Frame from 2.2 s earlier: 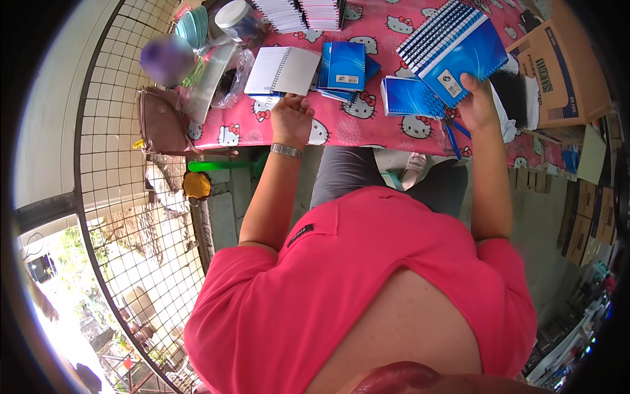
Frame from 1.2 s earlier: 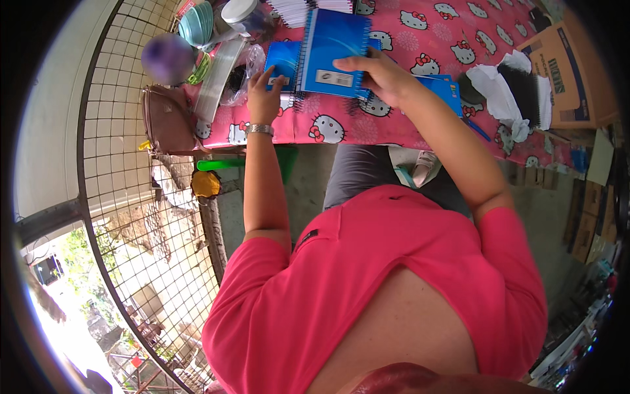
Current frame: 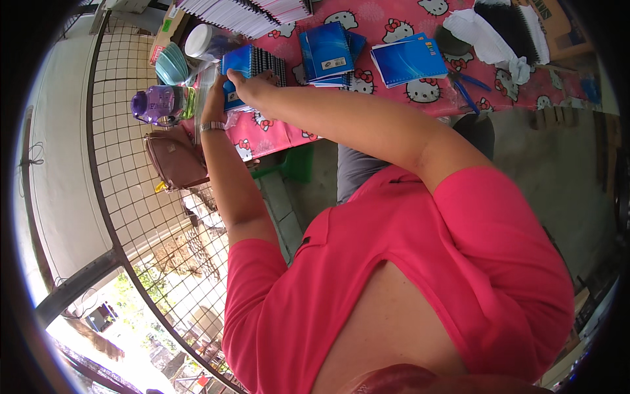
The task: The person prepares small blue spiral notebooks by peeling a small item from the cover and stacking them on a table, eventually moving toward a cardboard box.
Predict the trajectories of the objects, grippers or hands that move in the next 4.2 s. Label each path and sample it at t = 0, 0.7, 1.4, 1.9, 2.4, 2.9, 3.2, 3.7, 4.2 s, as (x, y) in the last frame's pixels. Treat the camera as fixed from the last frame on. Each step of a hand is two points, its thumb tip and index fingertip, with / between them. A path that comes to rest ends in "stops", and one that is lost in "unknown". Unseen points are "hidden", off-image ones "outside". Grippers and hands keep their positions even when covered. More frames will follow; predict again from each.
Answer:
stack of blue spiral notebooks: (328, 53) (322, 58) (430, 10) (455, 33) (454, 34) (413, 19) (228, 58) (221, 75) (225, 77)
left hand: (222, 73)/(234, 75) (298, 54)/(295, 46) (349, 14)/outside (434, 52)/(413, 13) (431, 54)/(412, 19) (410, 29)/outside (210, 41)/(220, 37) (210, 64)/(218, 65) (206, 69)/(211, 72)
right hand: (227, 72)/(275, 73) (311, 45)/(348, 43) (390, 33)/outside (436, 61)/(448, 17) (439, 64)/(456, 13) (420, 35)/outside (239, 50)/(256, 20) (216, 76)/(252, 49) (286, 83)/(283, 65)

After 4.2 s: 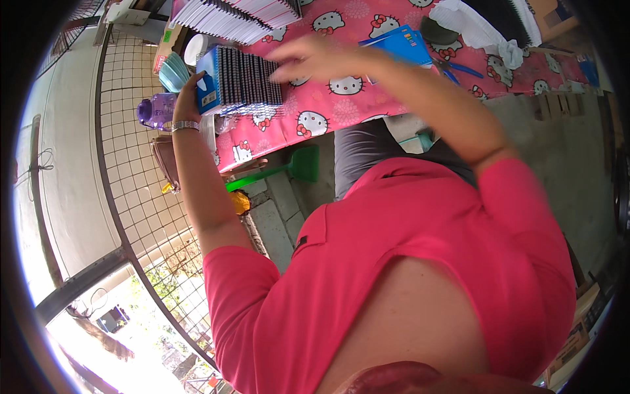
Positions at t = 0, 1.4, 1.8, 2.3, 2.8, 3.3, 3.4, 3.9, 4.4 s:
small blue notebook: (402, 46) (416, 48) (407, 45) (412, 45) (420, 52) (414, 56) (415, 54) (422, 52) (419, 51)
dark gray rubber pad: (438, 32) (438, 32) (438, 32) (438, 32) (438, 32) (424, 25) (427, 27) (452, 42) (452, 45)
black spiral coil: hidden hidden hidden hidden hidden hidden hidden (475, 80) (459, 71)
left hand: (203, 72)/(209, 75) (405, 45)/(397, 32) (408, 44)/(398, 36) (401, 47)/(406, 38) (403, 54)/(407, 43) (397, 51)/(397, 45) (395, 48)/(392, 40) (403, 56)/(400, 42) (402, 57)/(398, 39)
right hand: (274, 81)/(273, 64) (500, 7)/(504, 5) (436, 35)/(434, 24) (428, 48)/(427, 40) (425, 53)/(424, 42) (415, 31)/(431, 20) (417, 35)/(433, 22) (453, 48)/(424, 34) (457, 45)/(418, 30)

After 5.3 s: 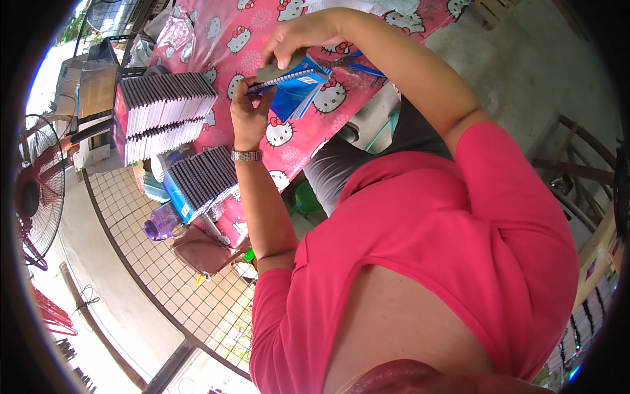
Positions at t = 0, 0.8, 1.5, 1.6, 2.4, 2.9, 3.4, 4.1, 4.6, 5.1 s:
small blue notebook: (290, 89) (277, 82) (270, 81) (272, 81) (229, 131) stops
small blue notebook: (294, 106) (294, 106) (294, 106) (294, 106) (294, 106) (285, 88) (282, 93) (283, 94) (286, 86) (285, 96)
blue-handled pliers: (356, 63) (364, 61) (263, 119) (266, 119) (364, 53) stops
dark gray rubber pad: (279, 68) (327, 30) (327, 30) (327, 30) (327, 30) (327, 30) (327, 30) (327, 30) (322, 28) (304, 68)
black spiral coil: (286, 78) (266, 66) (263, 70) (263, 70) hidden hidden hidden hidden hidden hidden
left hand: (273, 90)/(263, 82) (257, 89)/(252, 84) (260, 99)/(256, 90) (259, 100)/(257, 96) (306, 90)/(293, 82) (280, 88)/(282, 78) (292, 82)/(287, 75) (297, 88)/(291, 76) (290, 85)/(278, 80) (304, 93)/(287, 84)
right hand: (285, 66)/(270, 74) (374, 72)/(366, 45) (283, 114)/(270, 93) (279, 122)/(277, 105) outside outside (309, 68)/(297, 60) (307, 86)/(296, 66) (316, 39)/(314, 18) (328, 67)/(282, 69)

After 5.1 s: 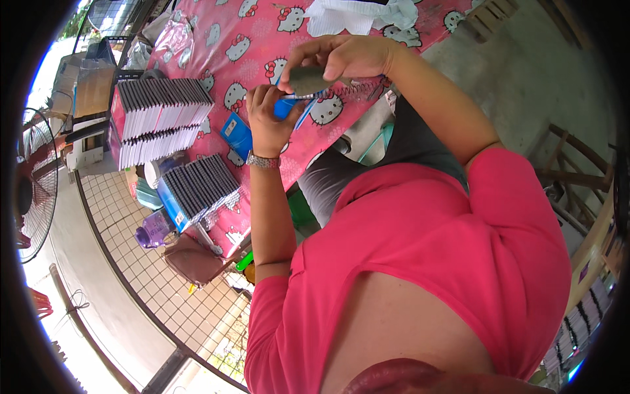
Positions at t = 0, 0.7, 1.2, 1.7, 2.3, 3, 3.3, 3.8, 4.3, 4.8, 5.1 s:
small blue notebook: (286, 106) (289, 108) (287, 109) (283, 91) (284, 91) (231, 146) stops
small blue notebook: hidden hidden hidden hidden hidden (296, 93) (296, 93) (292, 90) (294, 91) (279, 99) (280, 109)
blue-handled pliers: (370, 68) (370, 68) hidden hidden (275, 124) (359, 60) (369, 66) stops
dark gray rubber pad: (308, 80) (284, 86) (275, 85) (325, 47) stops
black spiral coil: (345, 91) (317, 94) (288, 97) (272, 73) (279, 78) (233, 135) hidden hidden hidden hidden hidden
left hand: (304, 104)/(287, 94) (278, 104)/(266, 93) (277, 106)/(264, 94) (259, 99)/(257, 95) (267, 106)/(262, 102) (204, 132)/(208, 125) (290, 94)/(278, 87) (309, 105)/(302, 94) (299, 101)/(297, 91) (280, 89)/(278, 81) (288, 104)/(287, 96)
right hand: (331, 80)/(285, 79) (301, 82)/(263, 84) (291, 91)/(267, 92) (337, 62)/(328, 36) (293, 126)/(280, 103) (355, 62)/(353, 47) outside outside (334, 69)/(328, 69) (304, 97)/(296, 76) (314, 81)/(303, 78)

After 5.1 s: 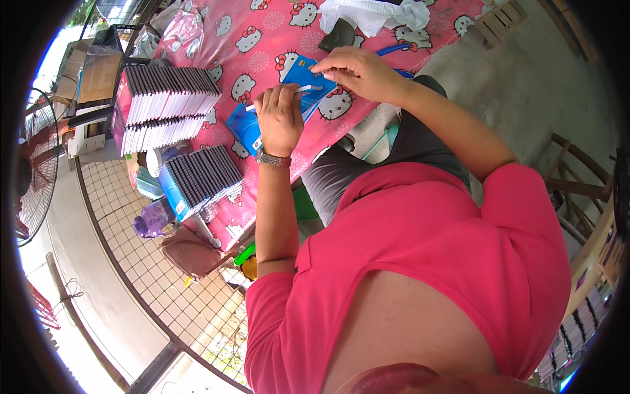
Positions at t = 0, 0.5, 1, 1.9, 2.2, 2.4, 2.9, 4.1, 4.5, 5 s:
small blue notebook: (291, 98) (294, 94) (291, 98) (301, 95) (300, 97) (298, 98) (297, 90) (287, 84) (247, 133) (243, 131)
blue-handled pliers: (393, 56) (393, 56) (393, 56) (393, 56) (393, 56) (393, 56) (393, 56) (293, 110) (376, 66) (376, 66)
dark gray rubber pad: (338, 36) (338, 36) (338, 36) (324, 61) (312, 76) (294, 78) (318, 32) (333, 40) stops
black spiral coil: hidden hidden hidden (356, 88) (340, 88) (313, 86) (290, 74) (271, 79) hidden hidden
left hand: (298, 95)/(297, 87) (301, 90)/(298, 81) (317, 95)/(310, 84) (314, 93)/(298, 84) (311, 95)/(297, 83) (293, 95)/(279, 84) (277, 90)/(271, 85) (265, 105)/(266, 101) (247, 149)/(234, 150) (306, 101)/(309, 93)
right hand: (326, 74)/(316, 70) (324, 77)/(307, 79) (316, 89)/(302, 72) (338, 69)/(304, 68) (334, 81)/(310, 78) (313, 77)/(289, 76) (315, 48)/(319, 32) (303, 115)/(300, 101) (366, 32)/(366, 19) outside

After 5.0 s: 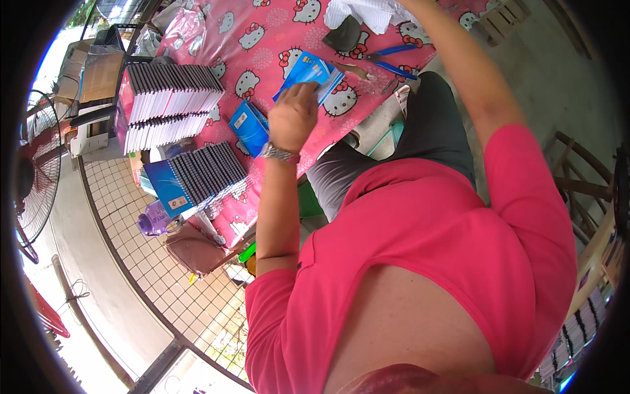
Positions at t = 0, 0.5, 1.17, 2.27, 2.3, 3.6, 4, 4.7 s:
blue-handled pliers: (386, 60) (386, 60) (386, 60) (386, 60) (386, 60) (386, 60) (386, 60) (308, 102)
dark gray rubber pad: (343, 35) (343, 35) (343, 35) (324, 54) (327, 56) (287, 69) (320, 28) (342, 24)
black spiral coil: hidden hidden hidden (359, 84) (360, 80) (306, 75) (295, 69) (288, 64)
left hand: (313, 95)/(316, 86) (318, 66)/(298, 65) (316, 70)/(300, 64) (321, 84)/(302, 76) (321, 84)/(303, 75) (289, 88)/(278, 79) (280, 87)/(273, 80) (273, 88)/(264, 85)
right hand: outside (327, 55)/(317, 46) (313, 63)/(303, 57) (334, 54)/(313, 59) (337, 52)/(313, 58) (299, 70)/(289, 68) (315, 41)/(321, 28) (317, 109)/(305, 89)

